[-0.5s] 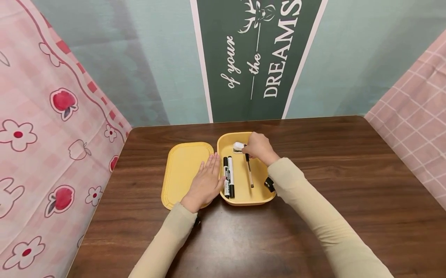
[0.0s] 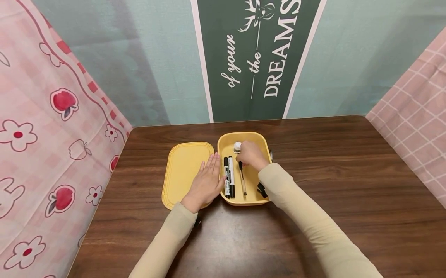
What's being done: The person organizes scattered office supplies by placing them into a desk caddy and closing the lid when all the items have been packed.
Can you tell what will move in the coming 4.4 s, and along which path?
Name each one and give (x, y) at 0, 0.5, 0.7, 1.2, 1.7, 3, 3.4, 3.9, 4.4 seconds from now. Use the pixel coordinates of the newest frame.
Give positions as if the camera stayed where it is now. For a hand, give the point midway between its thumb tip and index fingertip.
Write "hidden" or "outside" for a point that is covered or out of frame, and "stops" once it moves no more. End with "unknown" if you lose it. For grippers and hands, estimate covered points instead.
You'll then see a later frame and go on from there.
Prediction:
clear gel pen with black cap: (272, 157) (272, 157) (272, 157) (272, 157) (272, 157) (272, 157) (272, 157) (272, 157) (276, 170)
right hand: (246, 160) (245, 161) (245, 160) (243, 160) (245, 160) (265, 149) (277, 150) (283, 160) (282, 162)

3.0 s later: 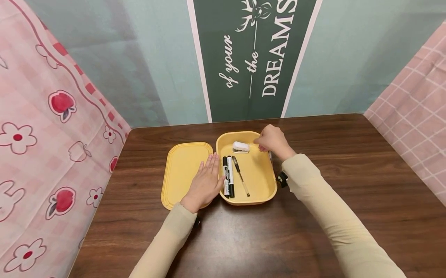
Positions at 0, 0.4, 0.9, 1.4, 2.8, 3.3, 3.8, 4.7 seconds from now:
clear gel pen with black cap: (270, 157) (270, 157) (270, 157) (273, 166) (281, 154) (274, 153) (259, 156) (249, 169)
right hand: (262, 146) (274, 147) (280, 156) (279, 159) (286, 147) (279, 145) (264, 147) (253, 159)

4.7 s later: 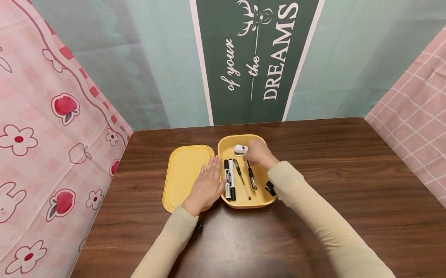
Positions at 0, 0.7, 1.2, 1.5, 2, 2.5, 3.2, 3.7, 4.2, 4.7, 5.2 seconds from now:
clear gel pen with black cap: (250, 171) (247, 179) (245, 180) (248, 179) stops
yellow plastic lid: (189, 178) (189, 178) (189, 178) (189, 178) (189, 178) (189, 178) (189, 178) (189, 178) (189, 177) (183, 176) (171, 168)
right hand: (254, 160) (250, 167) (248, 169) (251, 167) (251, 163) (240, 151) (199, 185) (206, 188) (206, 188) (204, 182) (196, 171)

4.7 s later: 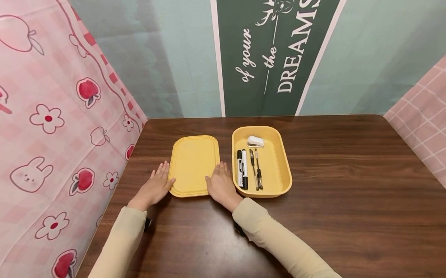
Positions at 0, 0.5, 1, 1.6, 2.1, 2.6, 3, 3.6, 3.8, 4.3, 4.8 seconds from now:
yellow plastic lid: (194, 165) (184, 155) (214, 139) (259, 139) (261, 144) (261, 145) (265, 144) (272, 145) (275, 145) (286, 142) (287, 145)
left hand: (173, 172) (162, 165) (189, 147) (233, 144) (236, 146) (238, 151) (240, 153) (248, 162) (248, 164) (258, 160) (292, 124)
right hand: (216, 171) (209, 160) (245, 142) (295, 142) (297, 148) (297, 147) (304, 144) (311, 140) (311, 138) (314, 128) (309, 130)

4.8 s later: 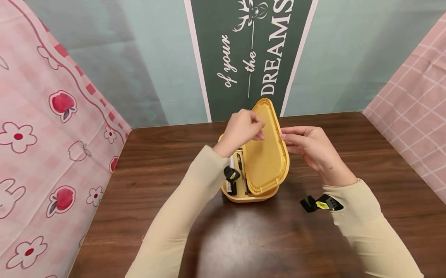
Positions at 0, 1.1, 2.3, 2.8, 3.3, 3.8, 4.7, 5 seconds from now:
yellow plastic lid: (265, 148) (260, 148) (251, 129) (248, 134) (246, 148) (246, 159) stops
left hand: (270, 127) (271, 123) (251, 101) (231, 112) (225, 138) (225, 153) (224, 145) (245, 136)
right hand: (286, 133) (271, 135) (260, 155) (276, 146) (278, 156) (277, 164) (274, 150) (258, 137)

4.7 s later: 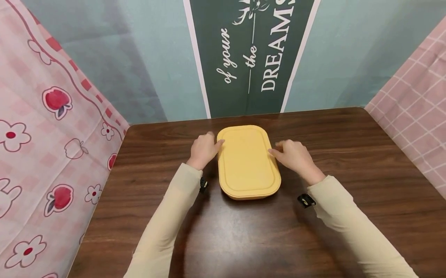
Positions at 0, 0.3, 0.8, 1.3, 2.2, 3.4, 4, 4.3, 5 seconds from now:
left hand: (225, 144) (246, 135) (249, 142) unknown
right hand: (276, 149) (259, 136) (252, 141) unknown

